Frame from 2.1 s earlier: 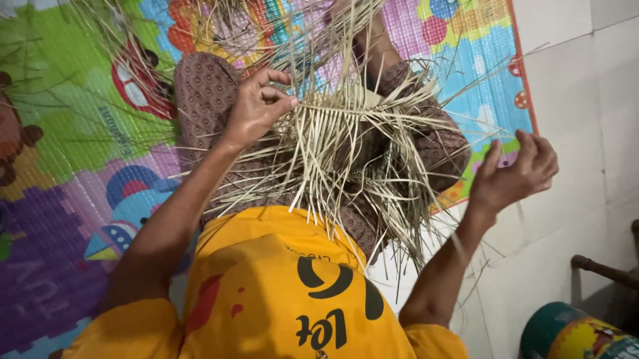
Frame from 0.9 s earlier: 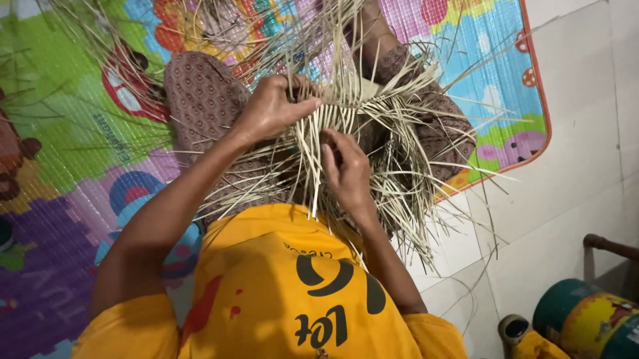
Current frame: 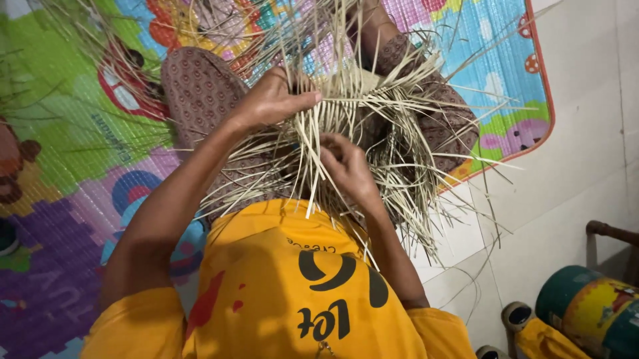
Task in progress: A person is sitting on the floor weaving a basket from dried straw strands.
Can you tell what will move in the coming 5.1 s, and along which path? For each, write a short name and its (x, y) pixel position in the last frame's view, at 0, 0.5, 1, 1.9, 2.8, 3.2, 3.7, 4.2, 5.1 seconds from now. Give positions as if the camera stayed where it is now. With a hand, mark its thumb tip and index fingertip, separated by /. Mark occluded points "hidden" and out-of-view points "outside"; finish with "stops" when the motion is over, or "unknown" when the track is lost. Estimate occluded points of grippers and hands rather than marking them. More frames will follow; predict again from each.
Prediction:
left hand: (309, 100)/(304, 104) (315, 97)/(299, 87) (313, 92)/(298, 82) (315, 96)/(300, 81) (313, 100)/(312, 88) (321, 99)/(316, 100) (311, 87)/(310, 76) (323, 97)/(317, 105) (322, 96)/(315, 94)
right hand: (321, 151)/(318, 138) (326, 124)/(331, 122) (391, 133)/(387, 130) (337, 197)/(343, 196) (321, 95)/(325, 97) (354, 25)/(351, 25) (338, 101)/(345, 105) (323, 133)/(321, 122) (325, 151)/(326, 142)

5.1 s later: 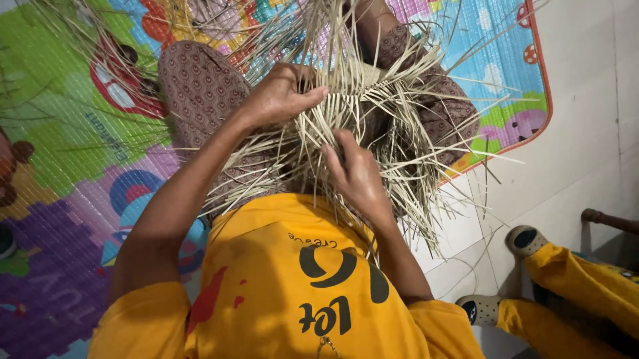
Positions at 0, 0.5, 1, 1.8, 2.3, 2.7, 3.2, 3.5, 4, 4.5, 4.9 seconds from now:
left hand: (323, 91)/(316, 89) (323, 87)/(315, 73) (325, 83)/(320, 88) (317, 90)/(311, 90) (311, 100)/(309, 89) (311, 100)/(312, 100) (310, 100)/(306, 96) (310, 99)/(311, 94) (319, 90)/(320, 91) (318, 86)/(312, 93) (322, 85)/(309, 94)
right hand: (327, 147)/(328, 137) (368, 189)/(367, 188) (369, 199)/(367, 199) (473, 80)/(478, 74) (328, 101)/(335, 93) (341, 98)/(338, 96) (319, 123)/(316, 124) (325, 98)/(322, 96) (332, 105)/(346, 88) (318, 118)/(323, 119) (337, 135)/(337, 141)

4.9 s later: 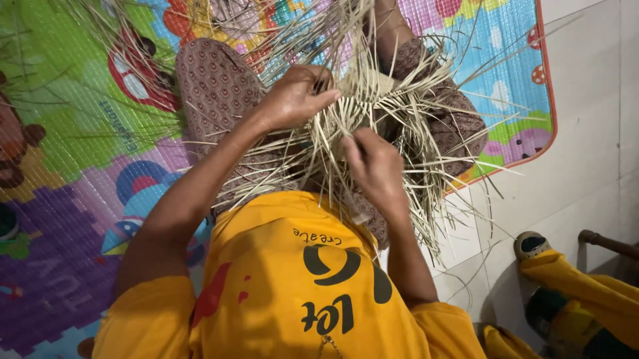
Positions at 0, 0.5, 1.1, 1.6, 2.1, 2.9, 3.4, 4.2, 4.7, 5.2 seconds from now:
partly woven straw basket: (365, 128) (369, 127) (369, 126) (368, 128) (360, 126) (355, 129) stops
left hand: (338, 91)/(325, 99) (337, 88)/(331, 80) (335, 89)/(327, 82) (335, 93)/(327, 101) (332, 93)/(323, 97) (309, 95)/(310, 81) (300, 101)/(302, 89) (295, 101)/(298, 80) (308, 106)/(307, 96) (303, 101)/(303, 83)
right hand: (350, 140)/(349, 146) (392, 173)/(388, 181) (420, 175)/(422, 184) (462, 169)/(456, 186) (491, 196)/(488, 191) (333, 109)/(337, 100) (318, 102)/(321, 94) (309, 104)/(313, 106) (311, 90)/(316, 78) (318, 98)/(314, 109)

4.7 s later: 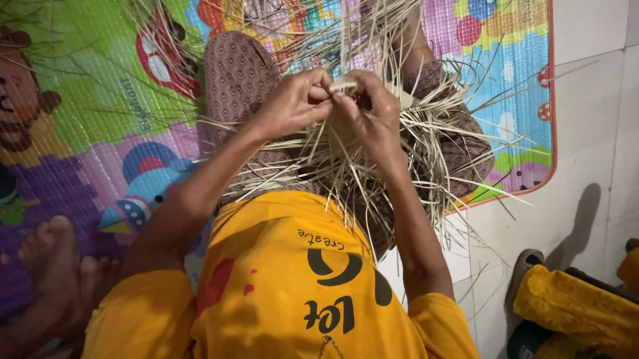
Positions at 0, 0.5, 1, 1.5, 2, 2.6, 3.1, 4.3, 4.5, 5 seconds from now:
left hand: (331, 107)/(332, 98) (327, 102)/(330, 84) (329, 102)/(330, 99) (328, 102)/(330, 99) (330, 102)/(328, 103) (331, 99)/(331, 97) (336, 103)/(334, 105) (338, 97)/(336, 96) (339, 101)/(336, 98) (339, 107)/(345, 93)
right hand: (337, 92)/(344, 81) (343, 101)/(337, 111) (339, 105)/(344, 102) (340, 109)/(338, 105) (340, 104)/(342, 95) (339, 108)/(340, 105) (351, 91)/(349, 88) (344, 110)/(346, 110) (344, 112)/(346, 107) (354, 93)/(360, 86)

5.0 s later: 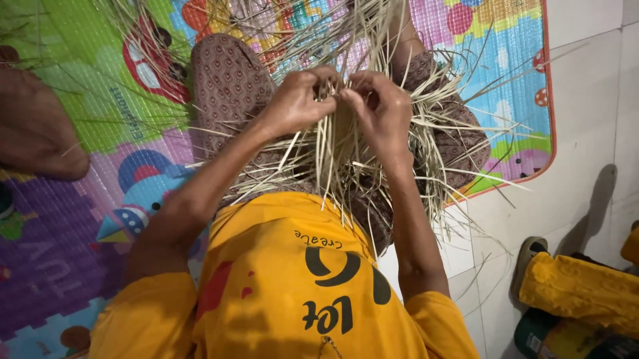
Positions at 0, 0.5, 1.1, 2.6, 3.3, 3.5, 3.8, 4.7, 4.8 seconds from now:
left hand: (332, 103)/(337, 89) (339, 100)/(333, 104) (337, 101)/(334, 89) (344, 103)/(344, 100) (338, 98)/(341, 100) (344, 103)/(335, 107) (344, 103)/(338, 108) (353, 103)/(352, 102) (353, 105)/(348, 105)
right hand: (346, 88)/(352, 81) (350, 103)/(346, 103) (391, 96)/(390, 92) (361, 109)/(364, 96) (352, 107)/(356, 111) (350, 118)/(354, 117) (357, 106)/(358, 107) (347, 134)/(349, 129) (342, 136)/(344, 132)

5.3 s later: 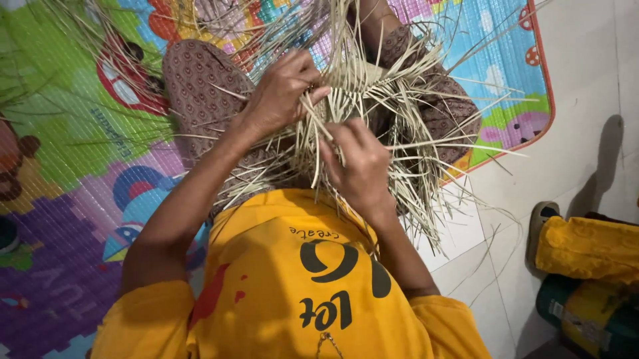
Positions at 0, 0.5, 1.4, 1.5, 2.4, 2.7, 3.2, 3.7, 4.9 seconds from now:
partly woven straw basket: (357, 120) (345, 121) (345, 132) (345, 132) (345, 132) (345, 132) (345, 132) (339, 121) (347, 119)
left hand: (327, 88)/(316, 87) (317, 64)/(292, 53) (310, 172)/(320, 163) (305, 163)/(313, 153) (348, 124)/(343, 120) (344, 127)/(341, 126) (183, 117)/(181, 116) (295, 97)/(293, 91) (202, 85)/(202, 86)
right hand: (319, 134)/(325, 128) (272, 161)/(270, 146) (330, 187)/(321, 109) (321, 183)/(311, 117) (397, 124)/(383, 109) (439, 84)/(434, 93) (611, 64)/(609, 60) (345, 74)/(334, 68) (321, 77)/(326, 76)

